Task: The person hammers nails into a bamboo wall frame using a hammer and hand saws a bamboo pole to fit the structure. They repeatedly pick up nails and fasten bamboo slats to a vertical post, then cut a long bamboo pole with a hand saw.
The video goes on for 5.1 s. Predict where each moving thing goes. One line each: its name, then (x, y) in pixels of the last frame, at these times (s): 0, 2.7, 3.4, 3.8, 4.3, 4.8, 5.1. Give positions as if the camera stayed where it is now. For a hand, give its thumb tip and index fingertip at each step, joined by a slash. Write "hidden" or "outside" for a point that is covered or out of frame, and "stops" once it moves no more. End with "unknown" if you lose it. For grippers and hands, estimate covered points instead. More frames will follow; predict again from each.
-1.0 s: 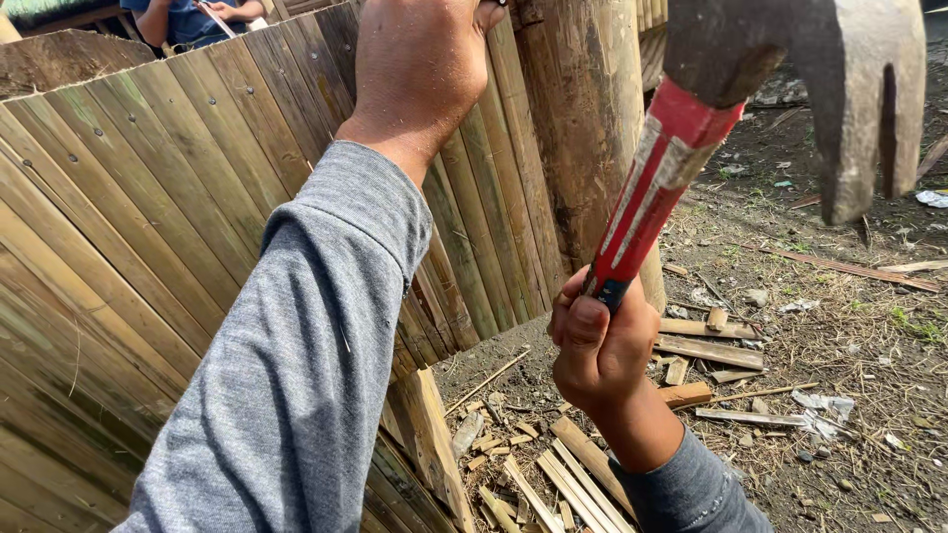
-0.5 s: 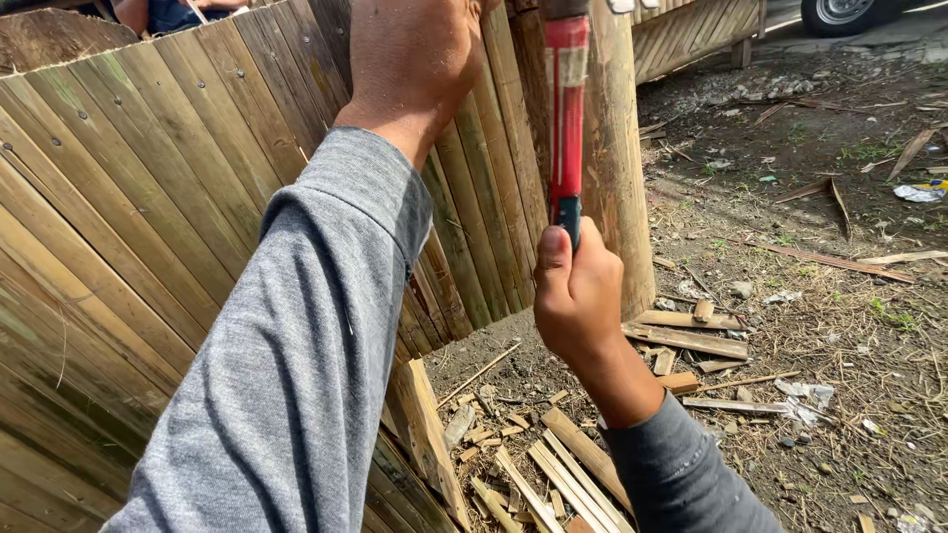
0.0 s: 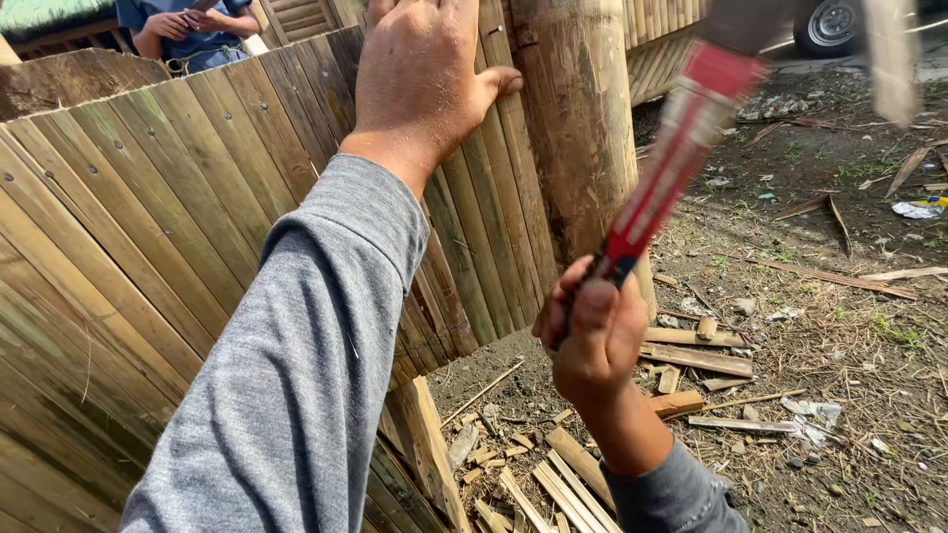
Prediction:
red-handled claw hammer: (684, 136) outside stops
machete with black and blue handle: hidden outside outside outside (784, 197) (751, 92) (739, 108)
short flat bamboo slat: hidden outside outside outside (664, 179) (636, 81) (614, 69)
left hand: (523, 74)/outside outside outside outside (642, 140)/(623, 117) (620, 62)/(598, 77) (619, 78)/(586, 99)
right hand: (603, 279)/(568, 275) outside outside outside (686, 320)/(680, 308) (648, 200)/(656, 209) (642, 208)/(656, 216)

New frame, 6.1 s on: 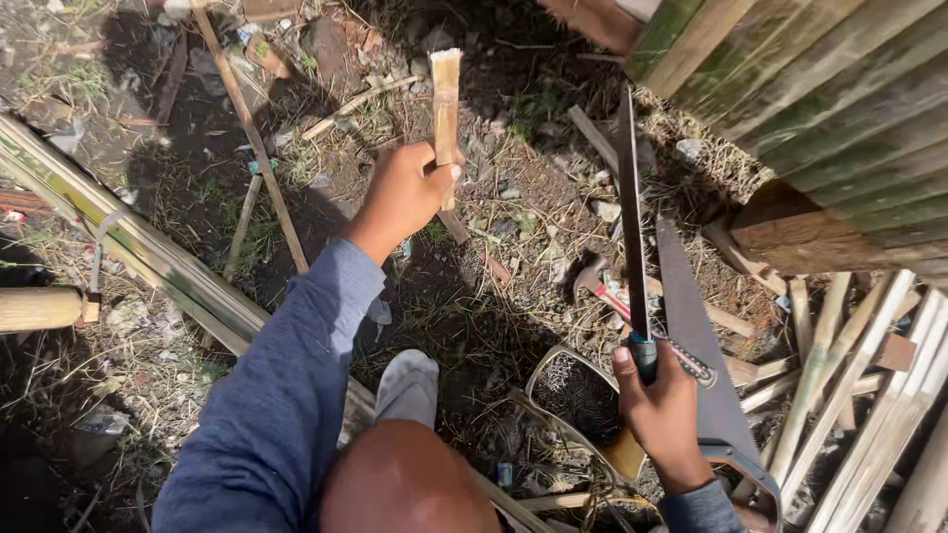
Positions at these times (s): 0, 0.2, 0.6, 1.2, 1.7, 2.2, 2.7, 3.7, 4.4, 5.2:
machete with black and blue handle: (634, 244) (615, 219) (547, 158) (477, 122) (463, 114) (453, 130) (442, 109) (491, 210) (478, 177) (462, 172)
short flat bamboo slat: (446, 130) (456, 134) (494, 191) (486, 195) (493, 205) (494, 205) (486, 216) (435, 134) (456, 162) outside
left hand: (457, 170)/(460, 161) (469, 175)/(474, 165) (481, 196)/(488, 187) (479, 198)/(491, 192) (476, 209)/(492, 198) (470, 204)/(486, 196) (469, 206)/(486, 196) (463, 134)/(462, 112) (449, 189)/(450, 177) outside
right hand: (618, 348)/(630, 357) (600, 331)/(613, 338) (545, 290)/(565, 268) (498, 230)/(518, 210) (506, 236)/(537, 212) (519, 245)/(546, 230) (480, 202)/(507, 187) (494, 240)/(516, 237) (485, 265)/(501, 268) (521, 214)/(530, 197)

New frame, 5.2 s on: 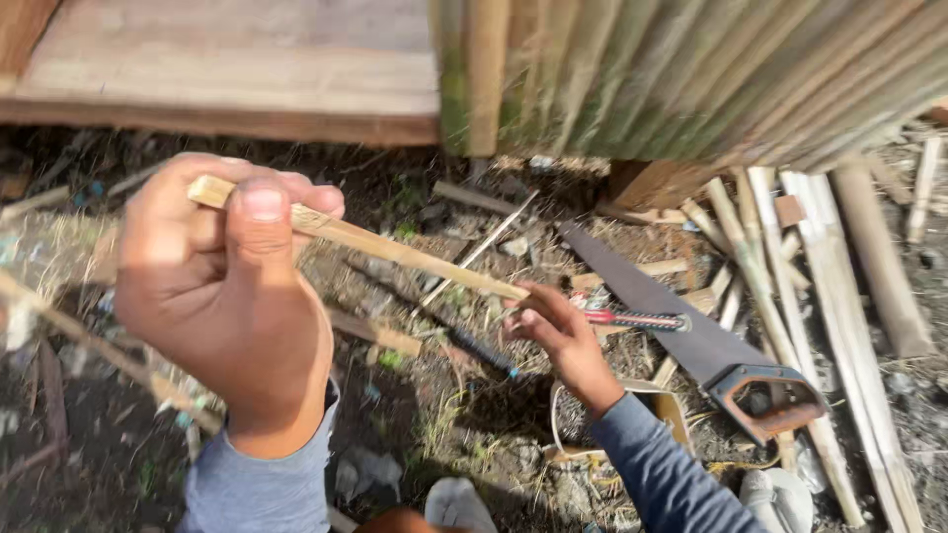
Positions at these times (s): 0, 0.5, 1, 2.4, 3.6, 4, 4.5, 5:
red-handled claw hammer: (607, 317) (607, 317) (607, 317) (607, 317) (607, 317) (634, 311) (710, 314) outside
short flat bamboo slat: (363, 240) outside hidden hidden hidden hidden hidden hidden
right hand: (525, 317)/(519, 297) outside outside outside unknown

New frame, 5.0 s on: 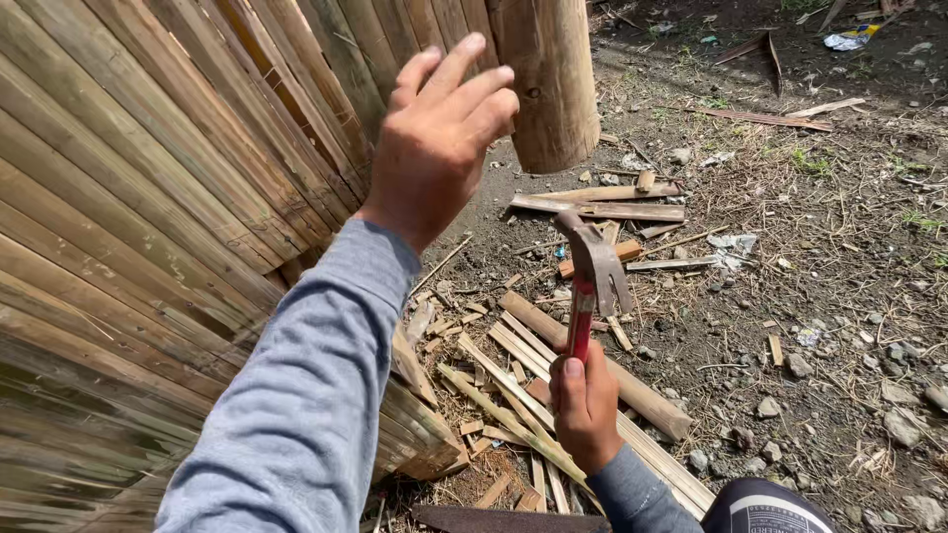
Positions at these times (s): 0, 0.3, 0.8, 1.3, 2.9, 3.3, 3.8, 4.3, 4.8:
red-handled claw hammer: (582, 311) (581, 255) (545, 211) (601, 233) (577, 301) (552, 478) (553, 524) (541, 375) (524, 143)
short flat bamboo slat: (481, 30) (517, 122) (512, 125) (498, 115) hidden hidden hidden hidden outside
left hand: (485, 116)/(500, 111) (484, 112)/(504, 111) (486, 111)/(501, 104) (496, 132)/(496, 61) unknown
right hand: (571, 366)/(558, 359) (571, 294)/(551, 291) (549, 275)/(529, 283) (567, 276)/(540, 277) (562, 336)/(548, 354) (562, 489)/(577, 526) (566, 528)/outside unknown

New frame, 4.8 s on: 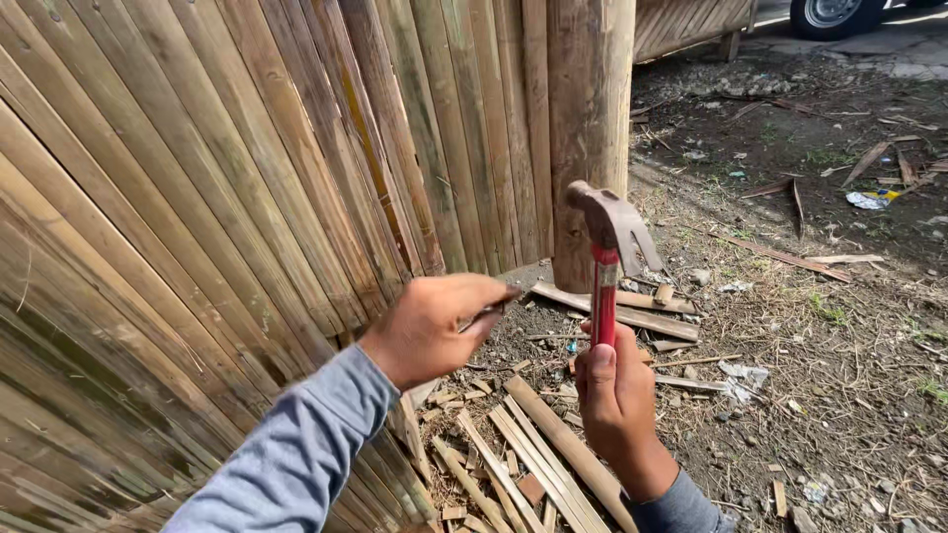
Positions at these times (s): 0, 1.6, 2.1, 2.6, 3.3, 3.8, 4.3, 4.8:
red-handled claw hammer: (604, 289) (568, 45) (600, 78) (560, 85) (658, 110) (618, 98) (585, 103) (573, 134)
small metal nail: (507, 301) hidden hidden outside outside hidden hidden hidden
left hand: (487, 320)/(500, 300) outside unknown
right hand: (603, 350)/(586, 338) (574, 121)/(539, 156) (586, 172)/(558, 201) (550, 204)/(527, 232) (601, 217)/(545, 206) (572, 198)/(525, 201) (557, 207)/(538, 182) (554, 224)/(529, 221)

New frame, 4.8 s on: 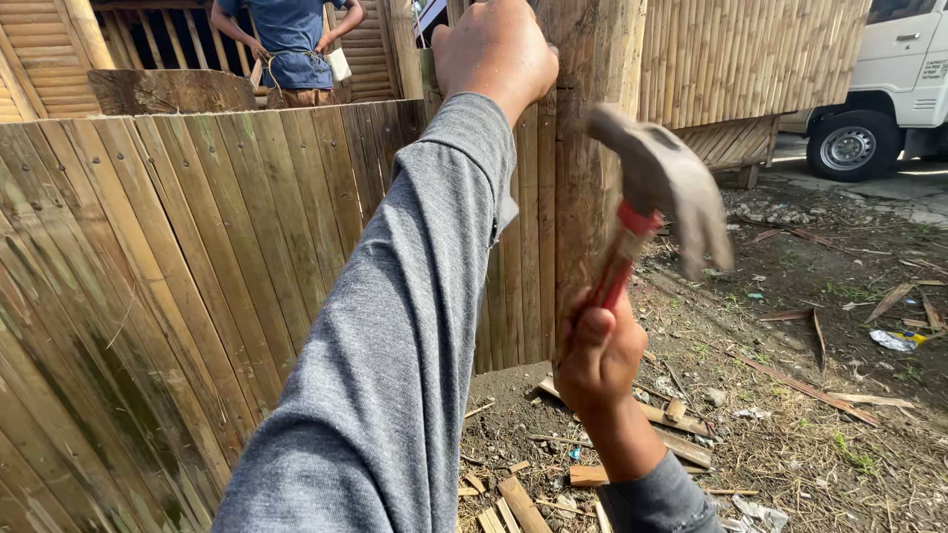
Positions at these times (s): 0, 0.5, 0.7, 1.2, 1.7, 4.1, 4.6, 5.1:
red-handled claw hammer: (625, 252) (552, 468) outside outside stops
hand saw with orange and black handle: hidden hidden outside outside outside (153, 107) (154, 111) (80, 77)
left hand: (538, 46)/(526, 29) (440, 176)/(445, 160) (433, 453)/(443, 436) outside outside unknown
right hand: (595, 314)/(570, 304) (568, 526)/outside outside outside outside (195, 362)/(225, 253) (184, 405)/(213, 287) (156, 369)/(185, 241)

